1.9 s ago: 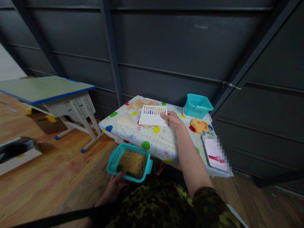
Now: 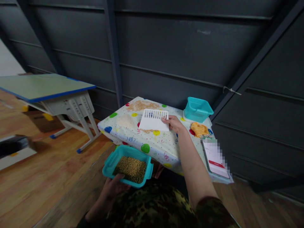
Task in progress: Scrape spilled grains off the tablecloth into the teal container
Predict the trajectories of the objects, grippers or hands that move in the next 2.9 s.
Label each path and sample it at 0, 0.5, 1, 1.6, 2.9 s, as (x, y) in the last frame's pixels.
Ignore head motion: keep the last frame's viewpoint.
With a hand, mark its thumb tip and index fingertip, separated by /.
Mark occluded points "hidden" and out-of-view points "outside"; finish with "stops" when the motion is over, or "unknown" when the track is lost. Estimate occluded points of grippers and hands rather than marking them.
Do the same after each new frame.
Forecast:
teal container of beans: (128, 167) (137, 168) (144, 169) (144, 170) (141, 169)
white slotted plastic scraper: (154, 120) (159, 123) (160, 124) (158, 125) (169, 126)
left hand: (128, 174)/(122, 175) (135, 171)/(130, 174) (138, 169)/(135, 171) (138, 170)/(134, 172) (136, 169)/(132, 171)
right hand: (158, 121)/(161, 119) (165, 125)/(168, 125) (166, 125)/(168, 126) (165, 126)/(167, 127) (174, 127)/(176, 127)

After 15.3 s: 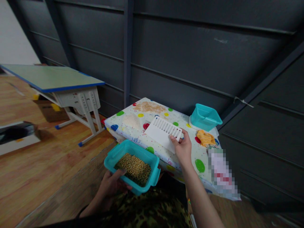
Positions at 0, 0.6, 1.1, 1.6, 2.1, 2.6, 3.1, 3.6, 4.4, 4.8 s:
teal container of beans: (132, 167) (132, 166) (127, 164) (124, 163) (123, 164) (124, 163) (123, 163) (121, 163) stops
white slotted plastic scraper: (163, 133) (172, 139) (178, 122) (170, 116) (161, 114) (147, 113) (155, 114) (147, 118) (150, 120) (144, 116)
left hand: (130, 170)/(124, 171) (129, 169)/(124, 169) (125, 167)/(119, 166) (122, 167)/(116, 165) (121, 168)/(116, 166) (122, 168)/(114, 167) (121, 166)/(116, 164) (118, 166)/(115, 167) (117, 167)/(114, 167) (117, 167)/(113, 165)
right hand: (170, 135)/(176, 129) (180, 141)/(186, 139) (182, 126)/(185, 124) (176, 120)/(178, 117) (167, 118)/(168, 113) (153, 120)/(152, 115) (161, 119)/(161, 116) (150, 128)/(147, 124) (152, 127)/(151, 124) (145, 126)/(143, 122)

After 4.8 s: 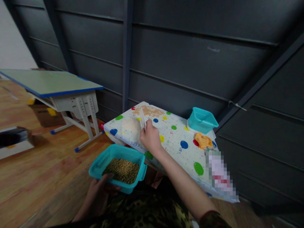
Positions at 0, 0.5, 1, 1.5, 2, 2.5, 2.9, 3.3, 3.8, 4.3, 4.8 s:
white slotted plastic scraper: (143, 120) (151, 115) (160, 110) (164, 116) (173, 113) (170, 117) (171, 118) (172, 117) (164, 116) (165, 118) (164, 118)
left hand: (116, 173)/(111, 171) (121, 173)/(116, 174) (121, 176)/(115, 176) (120, 176)/(116, 177) (120, 177)/(115, 178) (121, 178)/(116, 178) (119, 178)/(116, 176) (120, 179)/(117, 179) stops
right hand: (144, 130)/(142, 126) (151, 122)/(151, 117) (156, 117)/(158, 112) (162, 120)/(163, 115) (176, 119)/(175, 115) (176, 119)/(173, 117) (175, 120)/(175, 120) (176, 120)/(175, 117) (173, 117)/(170, 116) (176, 117)/(171, 116) (174, 119)/(168, 118)

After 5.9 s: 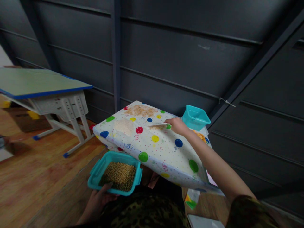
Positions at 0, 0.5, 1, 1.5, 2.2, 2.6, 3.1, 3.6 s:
white slotted plastic scraper: (158, 125) (156, 123) (165, 117) (166, 117) (162, 126) (164, 122) (172, 122) (160, 126)
right hand: (173, 126)/(163, 124) (169, 126)/(160, 122) (180, 122)/(171, 116) (173, 117)/(170, 114) (177, 130)/(167, 126) (175, 122)/(172, 123) (175, 121)/(175, 124) (167, 130)/(165, 130)

